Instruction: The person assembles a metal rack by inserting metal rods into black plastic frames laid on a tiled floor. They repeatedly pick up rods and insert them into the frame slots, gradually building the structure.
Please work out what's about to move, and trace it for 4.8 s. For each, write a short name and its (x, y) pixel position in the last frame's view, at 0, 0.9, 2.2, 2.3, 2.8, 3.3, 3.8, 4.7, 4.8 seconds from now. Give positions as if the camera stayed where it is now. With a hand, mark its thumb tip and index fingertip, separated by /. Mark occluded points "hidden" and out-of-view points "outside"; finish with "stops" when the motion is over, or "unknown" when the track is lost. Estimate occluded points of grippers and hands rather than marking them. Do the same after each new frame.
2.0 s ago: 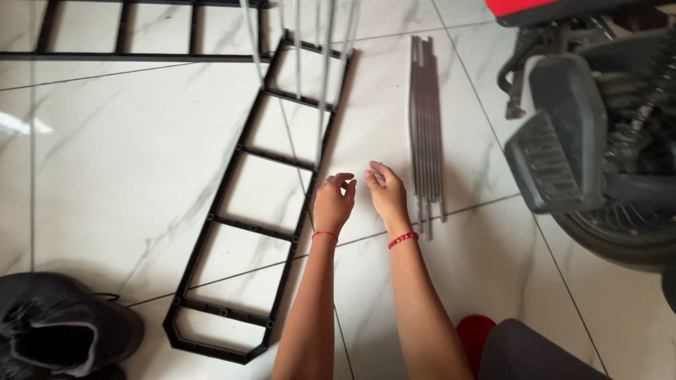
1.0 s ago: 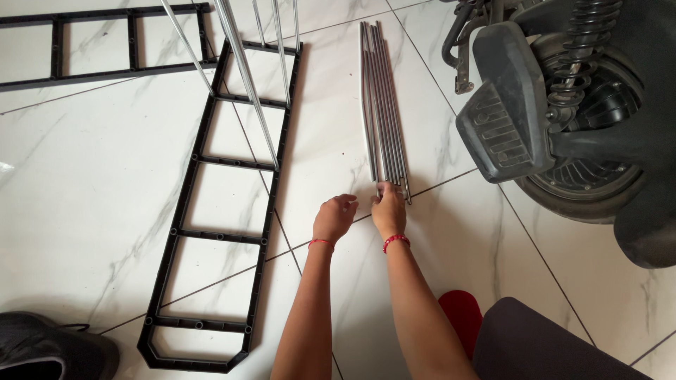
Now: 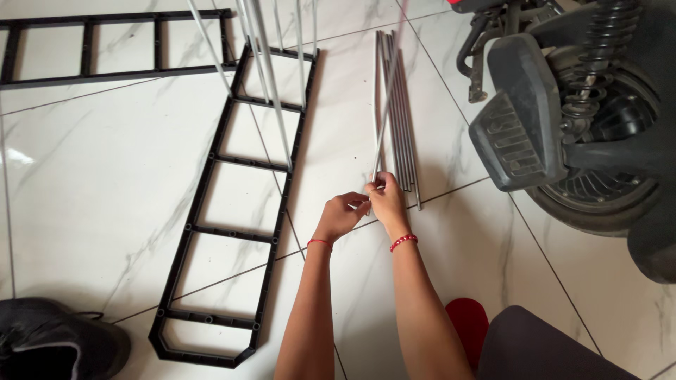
silver metal rod: (389, 95) (368, 79) (330, 57) (322, 49) (289, 49) (268, 62) (274, 48) (235, 54) (240, 53)
left hand: (366, 206)/(366, 201) (324, 193)/(320, 188) (252, 198)/(254, 194) (252, 198)/(254, 193) (249, 192)/(251, 188) (254, 162)/(253, 161) (252, 162)/(252, 165) stops
right hand: (369, 186)/(373, 178) (323, 158)/(324, 159) (243, 139)/(246, 134) (240, 137)/(244, 134) (233, 137)/(237, 135) (232, 136)/(234, 133) (218, 122)/(224, 114) (194, 101)/(220, 135) (196, 98)/(223, 130)

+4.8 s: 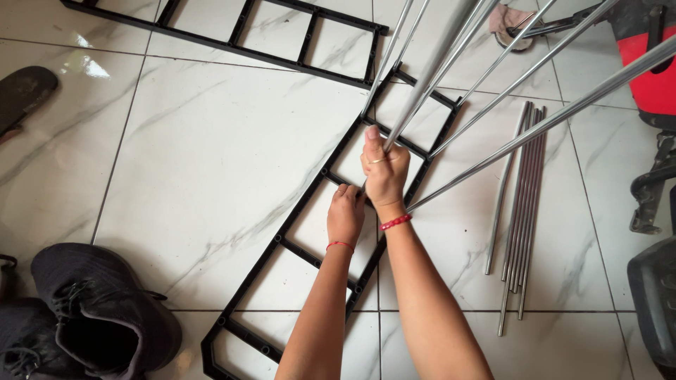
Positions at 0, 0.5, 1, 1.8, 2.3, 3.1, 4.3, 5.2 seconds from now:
silver metal rod: (420, 90) (432, 94) (441, 86) (443, 83) (457, 83) (439, 137) stops
left hand: (363, 196)/(359, 195) (363, 194)/(358, 197) (362, 190)/(358, 191) (364, 193)/(359, 193) (362, 193)/(359, 192) (372, 207)/(357, 185) (423, 248)/(418, 235) (449, 275)/(444, 266)
right hand: (374, 129)/(379, 167) (383, 122)/(393, 157) (408, 103)/(391, 143) (390, 115)/(404, 153) (387, 125)/(396, 158) (384, 191)/(386, 176) (434, 239)/(437, 225) (492, 274)/(497, 266)

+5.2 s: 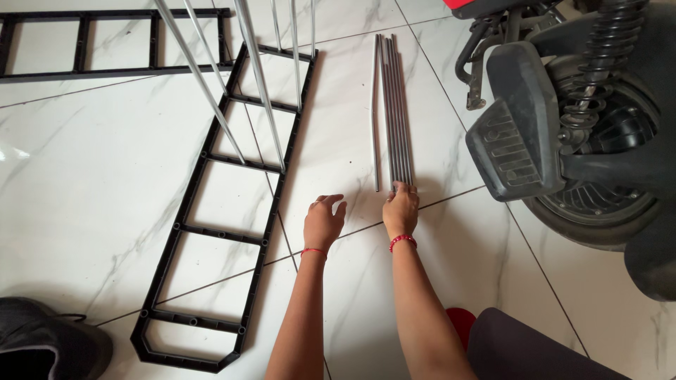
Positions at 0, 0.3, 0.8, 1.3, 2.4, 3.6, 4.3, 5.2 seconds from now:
silver metal rod: hidden (386, 116) (386, 118) (383, 103) (330, 80) (251, 24) (193, 16) (254, 22)
black plastic ladder-shaped frame: (232, 201) (232, 201) (232, 201) (232, 201) (232, 201) (232, 201) (232, 201) (247, 200)
left hand: (344, 204)/(341, 198) (349, 209)/(347, 202) (363, 215)/(362, 208) (370, 214)/(373, 209) (305, 193)/(303, 198) (228, 198)/(225, 189) (205, 190)/(206, 183) (197, 218)/(195, 187)
right hand: (392, 193)/(396, 184) (388, 197)/(393, 186) (381, 197)/(389, 191) (370, 180)/(373, 176) (308, 165)/(311, 158) (187, 162)/(197, 158) (156, 125)/(171, 122) (187, 137)/(192, 133)

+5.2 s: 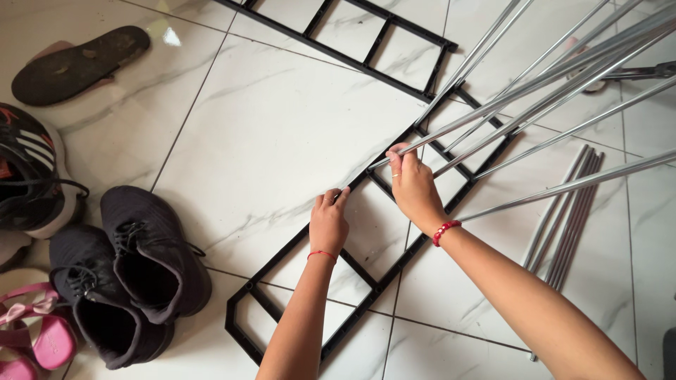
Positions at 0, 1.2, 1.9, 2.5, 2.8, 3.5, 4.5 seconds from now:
silver metal rod: (523, 90) (483, 80) (488, 84) (464, 74) (480, 76) (443, 72) (454, 67)
left hand: (333, 215)/(347, 188) (356, 191)/(356, 176) (368, 175)/(364, 170) (368, 178)/(365, 179) (371, 181)/(368, 178) stops
right hand: (391, 156)/(394, 152) (384, 155)/(386, 151) (384, 154)/(388, 150) (382, 157)/(387, 153) (382, 160)/(389, 156) (404, 102)/(397, 133) (400, 105)/(412, 141)

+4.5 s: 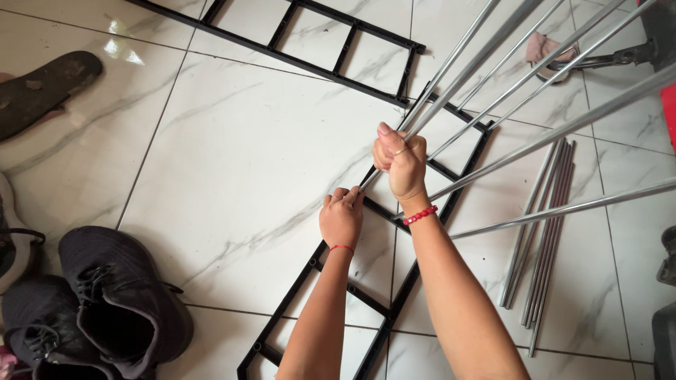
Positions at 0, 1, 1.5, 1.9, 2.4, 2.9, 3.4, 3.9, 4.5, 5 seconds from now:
silver metal rod: (449, 93) (459, 90) (453, 99) (450, 105) (438, 152) stops
black plastic ladder-shaped frame: (375, 248) (376, 252) (375, 252) (379, 256) (383, 263) stops
left hand: (361, 194)/(358, 189) (362, 195)/(358, 190) (359, 197)/(357, 189) (354, 202)/(358, 190) (370, 221)/(365, 204) (404, 242)/(403, 231) (461, 278)/(459, 271) (496, 305)/(493, 296) (496, 316)/(498, 295) (500, 323)/(505, 299)
right hand: (386, 124)/(402, 160) (401, 120)/(392, 161) (392, 121)/(398, 159) (378, 157)/(378, 152) (377, 205)/(388, 186) (410, 244)/(415, 230) (468, 278)/(471, 268) (498, 290)/(497, 283) (512, 295)/(513, 286) (496, 284)/(510, 277)

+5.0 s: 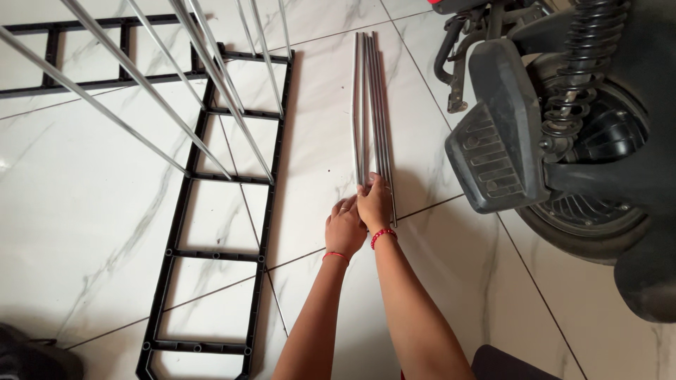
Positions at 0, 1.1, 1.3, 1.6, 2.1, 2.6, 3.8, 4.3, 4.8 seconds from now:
silver metal rod: (365, 114) (326, 118) (320, 107) (325, 110) (277, 100) (253, 112) (242, 107) (259, 102) (214, 120)
black plastic ladder-shaped frame: (224, 216) (224, 216) (224, 216) (224, 216) (224, 216) (196, 223) (178, 216) stops
left hand: (364, 218)/(362, 196) (330, 221)/(332, 217) (322, 225)/(325, 224) (313, 237)/(313, 237) (260, 267)/(240, 252) (248, 258)/(230, 257) (234, 265)/(224, 269) (237, 262)/(228, 268) (239, 257)/(227, 258)
right hand: (360, 187)/(371, 175) (329, 203)/(329, 201) (323, 212)/(323, 206) (310, 202)/(312, 205) (290, 205)/(287, 200) (262, 200)/(260, 198) (230, 223)/(232, 221) (226, 229)/(228, 227) (221, 233)/(222, 230)

